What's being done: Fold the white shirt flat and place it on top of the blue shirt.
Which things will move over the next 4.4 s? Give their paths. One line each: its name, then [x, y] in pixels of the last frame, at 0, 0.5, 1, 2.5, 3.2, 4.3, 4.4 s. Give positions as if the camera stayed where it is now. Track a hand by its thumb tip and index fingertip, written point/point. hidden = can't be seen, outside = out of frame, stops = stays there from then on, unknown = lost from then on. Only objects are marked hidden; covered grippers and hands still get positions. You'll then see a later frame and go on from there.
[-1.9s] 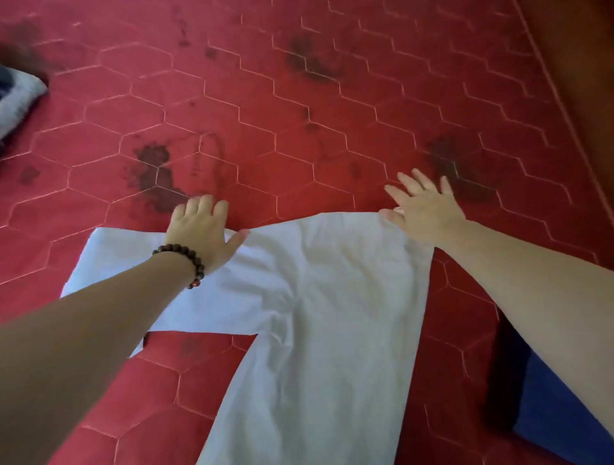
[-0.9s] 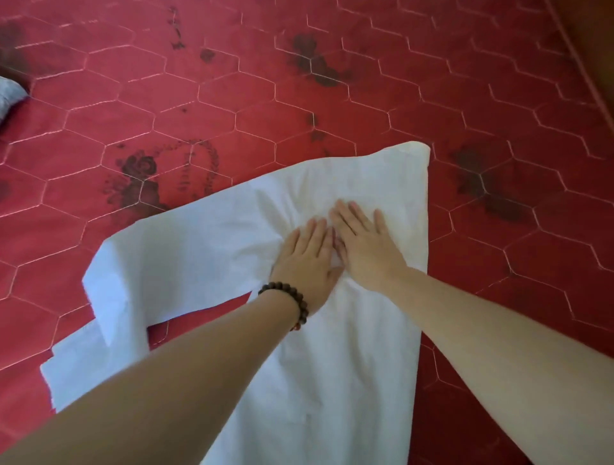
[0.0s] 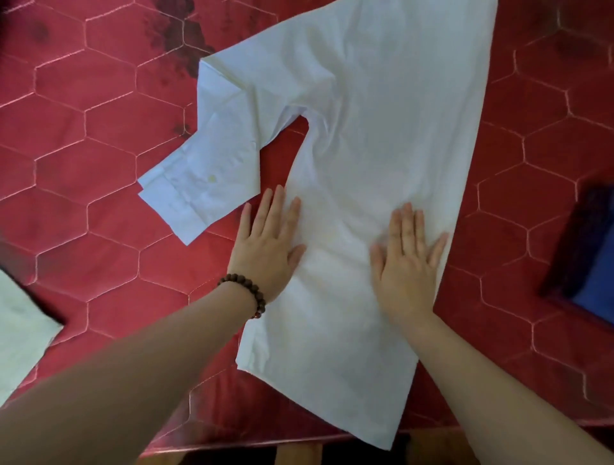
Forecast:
white long-sleeved shirt: [355, 168] [356, 182] [355, 196] [371, 159] [350, 152] [281, 126] [275, 126]
left hand: [302, 241]/[294, 199] [275, 316]/[270, 272] [254, 366]/[264, 314] [156, 179]/[150, 136] [76, 154]/[72, 123] [37, 126]/[31, 134] [17, 126]/[4, 126]
right hand: [377, 244]/[400, 212] [384, 360]/[413, 336] [337, 426]/[364, 380] [329, 179]/[340, 146] [322, 172]/[340, 144] [136, 138]/[146, 102] [127, 138]/[139, 103]

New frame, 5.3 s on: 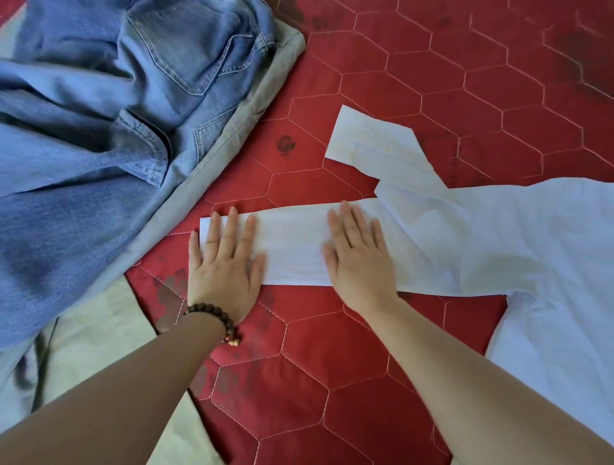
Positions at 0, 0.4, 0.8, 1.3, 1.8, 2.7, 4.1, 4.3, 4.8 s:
white long-sleeved shirt: [566, 340] [561, 338] [551, 340] [567, 350] [587, 345] [585, 336] [566, 385] [562, 382] [567, 384]
left hand: [260, 251]/[247, 216] [260, 251]/[247, 217] [235, 257]/[223, 210] [270, 288]/[253, 235] [443, 245]/[445, 209] [497, 237]/[480, 199] [550, 355]/[556, 323] [532, 359]/[531, 315] outside/[514, 428]
right hand: [328, 246]/[332, 212] [394, 181]/[388, 165] [289, 264]/[283, 248] [353, 243]/[365, 207] [494, 239]/[499, 206] [602, 215]/[610, 192] [530, 360]/[548, 325] outside outside/[554, 435]

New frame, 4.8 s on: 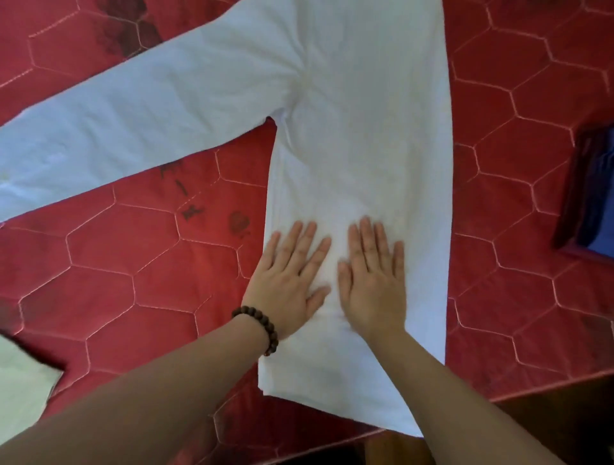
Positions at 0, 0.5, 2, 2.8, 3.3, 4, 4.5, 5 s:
white long-sleeved shirt: [350, 177] [345, 179] [300, 149] [364, 168] [367, 163] [374, 152] [377, 146] [375, 133]
left hand: [327, 283]/[321, 237] [264, 371]/[248, 300] [93, 236]/[45, 212] [346, 133]/[324, 80] [344, 136]/[328, 101] [301, 124]/[280, 92] [310, 126]/[284, 99] [306, 131]/[293, 85]
right hand: [347, 260]/[358, 227] [341, 330]/[371, 293] [191, 41]/outside [482, 115]/[518, 70] [436, 67]/[464, 27] [340, 21]/outside [340, 43]/[345, 37] [302, 7]/[304, 18]

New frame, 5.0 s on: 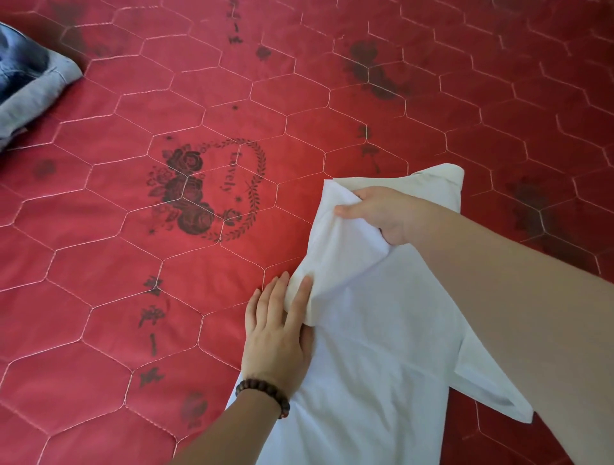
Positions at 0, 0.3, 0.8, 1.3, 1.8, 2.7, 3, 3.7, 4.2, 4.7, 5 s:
white long-sleeved shirt: [369, 350] [370, 356] [360, 364] [379, 398] [338, 371] [337, 331] [328, 333] [349, 341] [362, 361] [357, 352] [356, 355]
left hand: [301, 319]/[302, 274] [301, 314]/[291, 275] [304, 314]/[291, 277] [352, 339]/[328, 277] [158, 193]/[138, 192] [79, 199]/[64, 194] [78, 201]/[64, 195] [294, 309]/[272, 236] [317, 301]/[310, 247] [300, 294]/[308, 253] [298, 291]/[306, 250]
right hand: [331, 210]/[331, 213] [360, 223]/[375, 226] [478, 332]/[506, 348] [484, 281]/[496, 323] [362, 267]/[352, 252] [214, 238]/[238, 200] [212, 234]/[242, 200] [471, 232]/[479, 223] [495, 297]/[551, 268] [413, 257]/[449, 257] [437, 298]/[471, 306]

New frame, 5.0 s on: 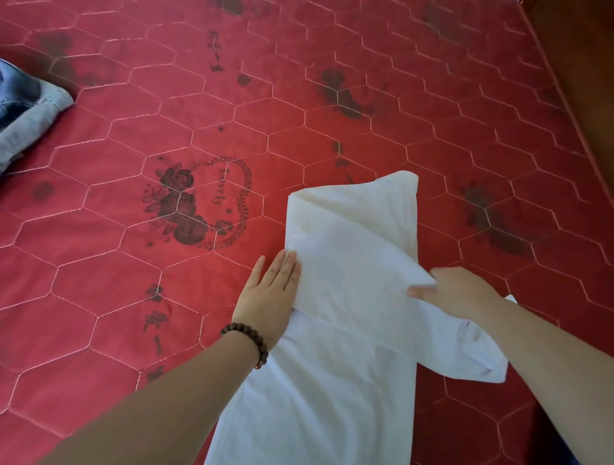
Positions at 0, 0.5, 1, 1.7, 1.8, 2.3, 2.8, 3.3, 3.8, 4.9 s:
white long-sleeved shirt: [341, 340] [346, 338] [344, 336] [341, 344] [341, 341] [338, 347] [335, 347] [342, 344] [351, 346] [369, 349]
left hand: [287, 289]/[293, 252] [287, 303]/[298, 266] [293, 311]/[306, 279] [291, 300]/[304, 269] [292, 298]/[304, 267] [325, 318]/[301, 282] [385, 326]/[380, 282] [472, 370]/[475, 329] [454, 365]/[443, 317] [493, 335]/[479, 337]
right hand: [406, 286]/[434, 291] [293, 217]/[311, 199] [297, 210]/[314, 219] [362, 250]/[389, 257] [374, 253]/[399, 264] [424, 295]/[451, 291] [480, 318]/[490, 309] [472, 376]/[480, 333] [562, 404]/outside [514, 386]/[498, 359]

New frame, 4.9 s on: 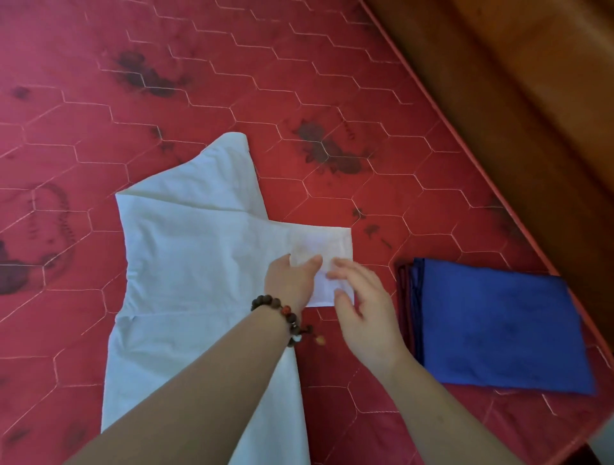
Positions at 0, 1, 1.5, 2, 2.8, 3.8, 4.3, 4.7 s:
white long-sleeved shirt: [206, 316] [202, 316] [190, 313] [192, 312] [197, 304] [194, 306] [190, 318] [191, 317]
left hand: [323, 254]/[320, 260] [167, 293]/[168, 250] [119, 304]/[121, 261] [124, 317]/[121, 268] [167, 219]/[146, 231] [162, 261]/[137, 228] [143, 292]/[134, 264] [130, 290]/[124, 261]
right hand: [337, 291]/[324, 273] [207, 317]/[228, 249] [248, 280]/[207, 244] [246, 283]/[202, 248] [202, 220]/[225, 213] [216, 250]/[228, 216] [196, 286]/[214, 243] [218, 285]/[221, 252]

